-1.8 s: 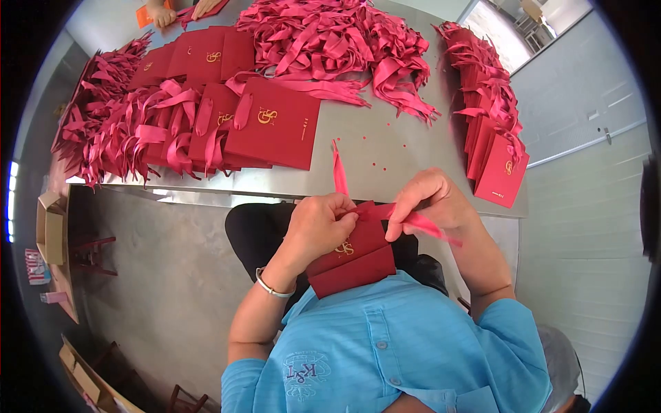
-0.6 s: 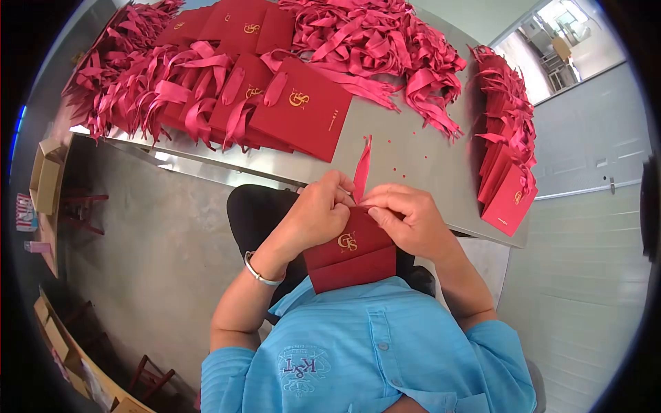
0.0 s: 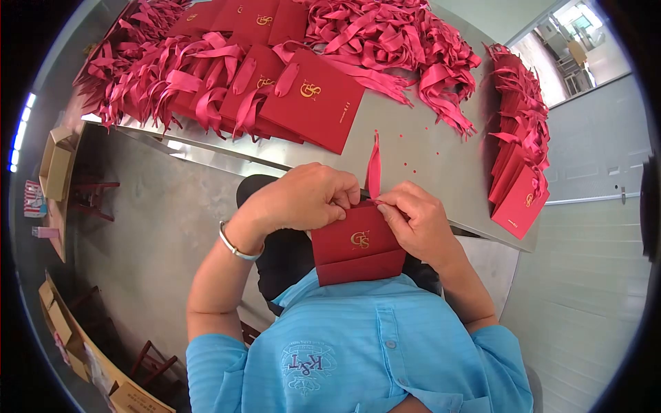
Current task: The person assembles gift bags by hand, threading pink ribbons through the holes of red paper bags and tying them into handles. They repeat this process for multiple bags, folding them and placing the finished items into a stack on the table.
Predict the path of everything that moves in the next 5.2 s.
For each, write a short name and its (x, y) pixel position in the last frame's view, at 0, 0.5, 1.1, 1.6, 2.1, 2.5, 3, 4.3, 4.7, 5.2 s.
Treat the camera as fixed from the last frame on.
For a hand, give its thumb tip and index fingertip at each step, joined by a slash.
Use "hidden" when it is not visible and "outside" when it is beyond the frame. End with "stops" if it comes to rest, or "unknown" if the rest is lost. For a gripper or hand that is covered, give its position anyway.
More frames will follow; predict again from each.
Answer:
small red paper gift bag with gold logo: (357, 243) (358, 242) (354, 243) (352, 241) (345, 238) (343, 239) (342, 238) (358, 240) (368, 238) (370, 237)
pink satin ribbon: (374, 188) (374, 188) (367, 191) (365, 187) (357, 184) (356, 183) (358, 182) (372, 235) (376, 243) (372, 243)
left hand: (337, 210)/(351, 199) (321, 228)/(334, 223) (327, 235)/(339, 224) (327, 227)/(335, 221) (335, 221)/(328, 220) (332, 226)/(327, 216) (323, 221)/(328, 219) (332, 219)/(343, 214) (337, 224)/(335, 213) (337, 221)/(334, 216)
right hand: (384, 205)/(381, 201) (386, 204)/(384, 202) (377, 202)/(374, 198) (376, 201)/(374, 197) (361, 209)/(357, 206) (345, 218)/(349, 220) (346, 220)/(353, 224) (351, 196)/(336, 194) (353, 210)/(331, 208) (346, 208)/(328, 196)

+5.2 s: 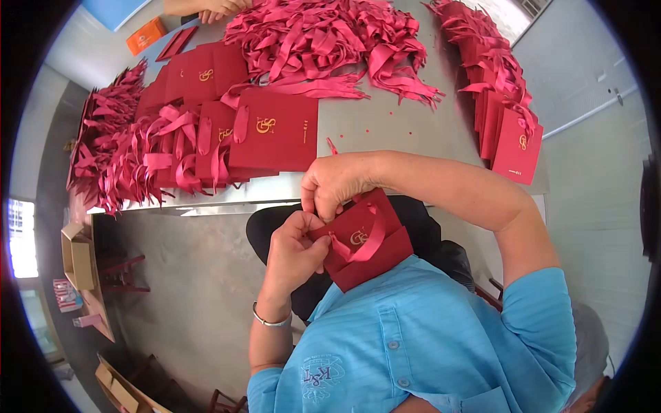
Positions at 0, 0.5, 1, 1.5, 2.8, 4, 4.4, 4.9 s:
pink satin ribbon: (367, 246) (350, 220) (350, 213) (351, 213) (355, 223) (358, 215) (356, 209) (367, 191)
left hand: (327, 236)/(323, 232) (332, 242)/(329, 236) (329, 230)/(325, 221) (330, 227)/(328, 220) (333, 228)/(332, 222) (336, 229)/(334, 224) (328, 225)/(327, 211) (367, 207)/(357, 200)
right hand: (330, 222)/(313, 215) (318, 157)/(313, 150) (368, 172)/(363, 164) (374, 208)/(372, 203) (342, 193)/(352, 192) (357, 184)/(370, 184) (357, 174)/(368, 177) (364, 169)/(374, 169)

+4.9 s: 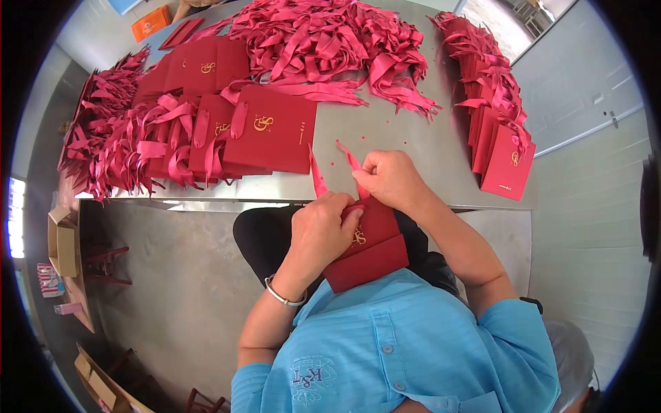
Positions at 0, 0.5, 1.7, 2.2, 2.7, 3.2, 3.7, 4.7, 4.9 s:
small red paper gift bag with gold logo: (364, 244) (362, 237) hidden (327, 254) (329, 248) (369, 242) (371, 242) (379, 239) (378, 240)
pink satin ribbon: (359, 196) (361, 197) hidden (314, 218) (336, 210) (336, 196) (373, 206) stops
left hand: (359, 212)/(350, 205) (356, 217)/(349, 210) (327, 212)/(327, 209) (292, 246)/(292, 232) (301, 219)/(300, 224) (343, 222)/(335, 229) (349, 227)/(342, 229) (355, 238)/(333, 206) (356, 236)/(330, 206)
right hand: (357, 175)/(367, 175) (363, 171)/(373, 171) (324, 236)/(334, 225) (357, 264)/(356, 259) (377, 201)/(378, 195) (351, 199)/(343, 176) (371, 154)/(375, 149) (409, 178)/(411, 167) (400, 198)/(401, 189)

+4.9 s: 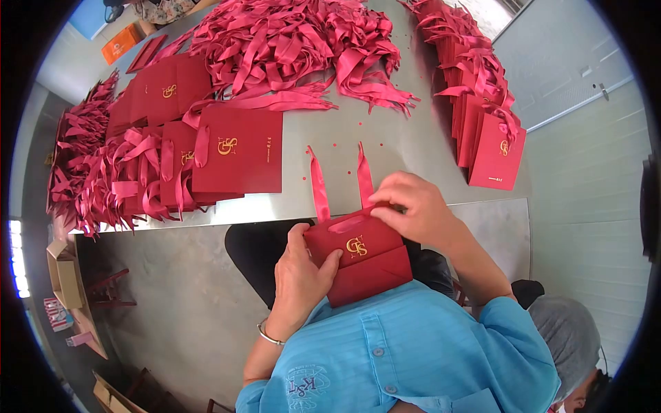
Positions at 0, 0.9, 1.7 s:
pink satin ribbon: (347, 223) (359, 214) (356, 198)
left hand: (336, 252)/(305, 225) (349, 223)/(347, 218) (357, 222)/(353, 217)
right hand: (378, 209)/(378, 199) (375, 197)/(375, 193) (361, 193)/(369, 193)

